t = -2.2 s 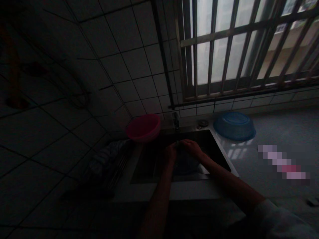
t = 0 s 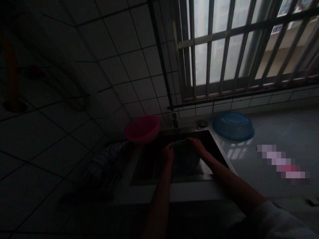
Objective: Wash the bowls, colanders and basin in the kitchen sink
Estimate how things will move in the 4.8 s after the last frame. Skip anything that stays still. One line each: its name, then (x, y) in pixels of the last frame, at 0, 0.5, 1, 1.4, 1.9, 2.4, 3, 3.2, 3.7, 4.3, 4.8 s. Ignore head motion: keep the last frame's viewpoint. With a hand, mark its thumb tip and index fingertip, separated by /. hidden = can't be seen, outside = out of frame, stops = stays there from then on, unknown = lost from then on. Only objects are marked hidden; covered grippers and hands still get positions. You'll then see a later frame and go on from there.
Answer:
blue perforated plastic colander: (183, 157) (183, 157) (183, 156) (180, 149) (171, 160) (175, 156) (181, 153) (183, 153) (182, 154) (184, 153) (179, 155)
green scouring pad: (183, 143) (188, 142) (189, 142) (196, 141) (187, 144) (197, 135) (176, 144) (191, 141) (187, 143) (192, 142) (173, 153)
left hand: (173, 147)/(174, 142) (171, 147)/(172, 143) (169, 146)/(170, 143) (167, 142)/(166, 141) (166, 145)/(168, 147) (173, 152)/(175, 149) unknown
right hand: (188, 144)/(184, 142) (189, 143)/(186, 142) (190, 143)/(188, 141) (194, 140)/(193, 139) (189, 141)/(187, 141) (199, 134)/(196, 131) (179, 148)/(172, 146) (187, 139)/(184, 137) (186, 143)/(182, 141) (189, 138)/(185, 135) (172, 159)/(167, 155)

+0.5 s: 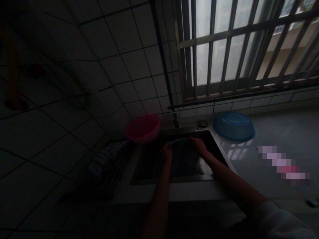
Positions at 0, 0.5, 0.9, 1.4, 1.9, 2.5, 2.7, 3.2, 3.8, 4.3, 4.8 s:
blue perforated plastic colander: (183, 157) (183, 156) (181, 149) (171, 160) (176, 155) (182, 153) (183, 153) (183, 154) (184, 153) (180, 155) hidden
green scouring pad: (188, 142) (189, 142) (196, 141) (187, 144) (197, 135) (176, 144) (192, 141) (188, 143) (192, 142) (173, 153) (174, 155)
left hand: (171, 146)/(173, 142) (170, 146)/(171, 142) (167, 142)/(167, 141) (166, 145)/(168, 147) (173, 152)/(175, 149) unknown
right hand: (190, 143)/(187, 142) (191, 143)/(188, 141) (194, 140)/(193, 139) (189, 141)/(188, 141) (200, 134)/(196, 131) (180, 148)/(172, 146) (188, 139)/(184, 137) (186, 143)/(182, 140) (190, 138)/(185, 135) (172, 159)/(168, 154) (172, 161)/(168, 157)

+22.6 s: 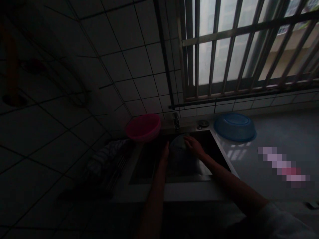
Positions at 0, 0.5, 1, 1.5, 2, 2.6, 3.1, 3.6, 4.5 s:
green scouring pad: (183, 143) (184, 142) (184, 146) (183, 143) (184, 143) (182, 145) (185, 141) (174, 149) (174, 148)
right hand: (185, 142)/(182, 138) (187, 141)/(184, 137) (184, 148)/(180, 142) (186, 143)/(183, 138) (187, 143)/(184, 138) (183, 147)/(180, 141) (189, 139)/(186, 135) (177, 154)/(172, 149) (177, 156)/(170, 151)

